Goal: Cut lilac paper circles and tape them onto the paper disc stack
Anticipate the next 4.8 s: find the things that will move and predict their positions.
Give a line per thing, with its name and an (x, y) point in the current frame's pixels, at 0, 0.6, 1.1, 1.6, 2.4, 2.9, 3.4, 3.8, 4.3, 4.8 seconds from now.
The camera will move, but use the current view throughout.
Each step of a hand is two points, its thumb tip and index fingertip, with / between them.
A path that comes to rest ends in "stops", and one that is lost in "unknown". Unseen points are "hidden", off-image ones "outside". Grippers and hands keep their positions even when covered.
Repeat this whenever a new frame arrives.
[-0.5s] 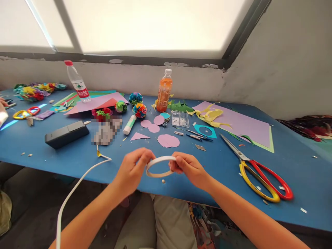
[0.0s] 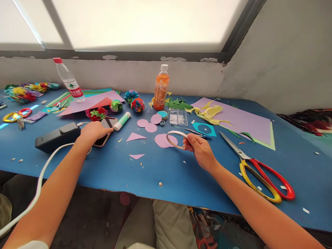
white tape roll: (178, 140) (180, 141) (182, 139) (183, 140) (181, 142) (179, 143) (160, 134) (148, 129) (184, 141) (181, 146)
smartphone in patterned case: (105, 131) (110, 107) (112, 112) (111, 113) (109, 115) (105, 115) (85, 110) (105, 115) (114, 108) (117, 111)
white and green glue stick: (122, 121) (122, 121) (122, 121) (122, 121) (122, 121) (122, 121) (126, 123) (119, 111) hidden hidden
left hand: (114, 129)/(102, 132) (120, 117)/(99, 107) (122, 118)/(105, 110) (118, 116)/(106, 113) (119, 119)/(103, 113) (120, 119)/(99, 112) (101, 110)/(82, 107) (117, 119)/(100, 111) (126, 109)/(115, 108) (126, 110)/(112, 107)
right hand: (188, 134)/(183, 143) (191, 133)/(185, 143) (193, 133)/(188, 141) (193, 134)/(188, 142) (191, 136)/(186, 145) (189, 137)/(184, 146) (131, 125)/(132, 127) (142, 128)/(145, 130) (178, 140)/(182, 144) (176, 145)/(178, 148)

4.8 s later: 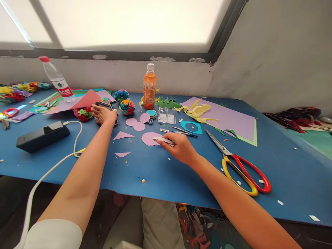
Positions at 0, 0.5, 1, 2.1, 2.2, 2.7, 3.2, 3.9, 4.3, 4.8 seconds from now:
white tape roll: (164, 141) (159, 147) (152, 137) (161, 150) (160, 150) (159, 152) (160, 152) (160, 151) (173, 147) (168, 152)
smartphone in patterned case: (105, 109) (107, 116) stops
strip of white tape: hidden hidden hidden hidden hidden hidden hidden hidden (160, 142) (150, 154)
left hand: (115, 108)/(100, 105) (153, 133)/(153, 132) (151, 144)/(154, 146) (149, 152)/(156, 137) (150, 152)/(157, 144) (150, 150)/(157, 146) (150, 151)/(156, 146) (139, 133)/(141, 133) (141, 141)/(143, 143) (142, 151)/(142, 156)
right hand: (158, 141)/(162, 144) (161, 133)/(163, 142) (163, 133)/(156, 131) (165, 137)/(156, 135) (164, 138)/(155, 136) (163, 140)/(155, 138) (163, 140)/(154, 138) (165, 141)/(157, 136) (178, 140)/(177, 139) (231, 170)/(240, 167)

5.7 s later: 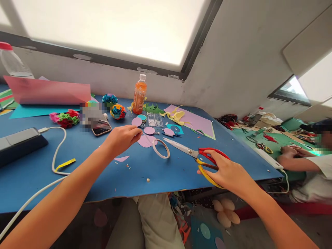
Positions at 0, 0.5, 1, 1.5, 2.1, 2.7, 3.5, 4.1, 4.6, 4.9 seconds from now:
white tape roll: (161, 149) (157, 149) (156, 155) (157, 157) (156, 156) (159, 154) (159, 154) (159, 154) (152, 140) (169, 153)
large red and yellow scissors: (200, 157) (197, 153) (198, 159) (199, 159) (188, 158) (184, 162) (169, 141) (178, 145) (179, 150) (182, 152)
strip of white tape: (148, 138) (159, 134) (168, 143) (170, 145) (155, 153) (151, 169) (150, 170) (139, 164) (128, 124) (167, 122)
left hand: (140, 133)/(138, 135) (156, 126)/(148, 131) (169, 131)/(157, 137) (166, 132)/(153, 140) (146, 158)/(135, 164) (144, 175)/(142, 177) (147, 186)/(149, 188) (126, 175)/(127, 176) (134, 139)/(145, 146) (159, 138)/(163, 158)
right hand: (198, 166)/(202, 153) (193, 169)/(200, 145) (193, 171)/(197, 150) (199, 166)/(198, 149) (191, 165)/(190, 150) (192, 166)/(191, 156) (182, 131)/(181, 134) (185, 147)/(183, 139) (180, 159)/(178, 152) (181, 160)/(179, 154)

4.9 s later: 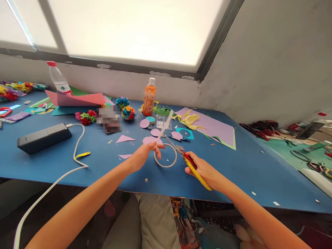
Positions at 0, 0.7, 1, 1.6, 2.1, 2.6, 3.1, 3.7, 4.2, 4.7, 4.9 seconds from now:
white tape roll: (165, 155) (165, 155) (161, 165) (186, 133) (198, 141) stops
large red and yellow scissors: (187, 158) (201, 158) stops
strip of white tape: (166, 124) (179, 146) (166, 126) (143, 114) (164, 141) (175, 137) (177, 129) (155, 142) (150, 143) (149, 145) (147, 149)
teal-topped paper disc stack: (150, 120) (150, 120) (150, 120) (150, 120) (150, 120) (150, 120) (153, 120) (149, 157) stops
left hand: (156, 140)/(160, 160) (168, 149)/(162, 166) (155, 133)/(156, 151) (133, 119)/(137, 127) (147, 143)/(148, 141) (154, 149)/(153, 143) (155, 118)/(151, 114) (151, 166)/(155, 142) (150, 164)/(152, 137) stops
right hand: (183, 166)/(183, 160) (178, 171)/(177, 163) (155, 172)/(155, 176) (184, 134)/(185, 135) (148, 138)/(148, 138) (159, 134)/(163, 130) (166, 129)/(169, 126) (150, 152)/(147, 139) (148, 154)/(144, 145) (147, 156)/(142, 152) (146, 156)/(142, 154)

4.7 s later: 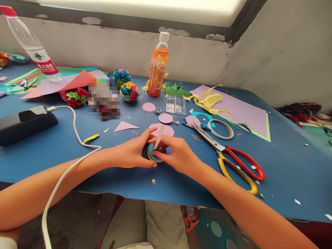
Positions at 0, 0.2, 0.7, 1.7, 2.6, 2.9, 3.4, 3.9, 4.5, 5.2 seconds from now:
large red and yellow scissors: (224, 151) (224, 151) (224, 151) (224, 151) (234, 157) (211, 160) (196, 161) (194, 163) (193, 163) (202, 156)
strip of white tape: (158, 138) (155, 142) (158, 137) (156, 143) (150, 141) (156, 135) (156, 136) (154, 135) (153, 137) (156, 142)
left hand: (155, 162)/(162, 127) (155, 163)/(163, 129) (155, 147)/(159, 126) (158, 145)/(157, 143) (157, 142)/(158, 146) (157, 140)/(157, 143) (157, 140)/(156, 143) (156, 139)/(155, 141) (155, 137)/(153, 139) (157, 148)/(156, 148)
right hand: (155, 152)/(148, 147) (154, 152)/(147, 150) (152, 149)/(150, 143) (191, 151)/(190, 144) (231, 172)/(235, 155) (211, 176)/(214, 155) (202, 174)/(200, 159) (199, 172)/(198, 160) (198, 173)/(199, 163) (194, 168)/(206, 159)

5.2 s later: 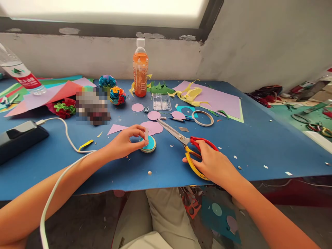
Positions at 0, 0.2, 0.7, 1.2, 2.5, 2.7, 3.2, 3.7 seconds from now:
large red and yellow scissors: (189, 144) (189, 146) (196, 152) (189, 156) (186, 151) stops
strip of white tape: (147, 137) (148, 137) (149, 135) (149, 134) (148, 131) (148, 130) (149, 131) (151, 138)
left hand: (148, 142)/(147, 143) (146, 143)/(147, 143) (148, 141)/(149, 138) (148, 142)/(149, 137) (147, 142)/(149, 136) (148, 142)/(150, 133) (149, 140)/(149, 137) (152, 142)/(150, 146)
right hand: (183, 155)/(193, 145) (184, 159)/(193, 147) (194, 169)/(201, 151) (192, 176)/(195, 154) (186, 159)/(196, 154) stops

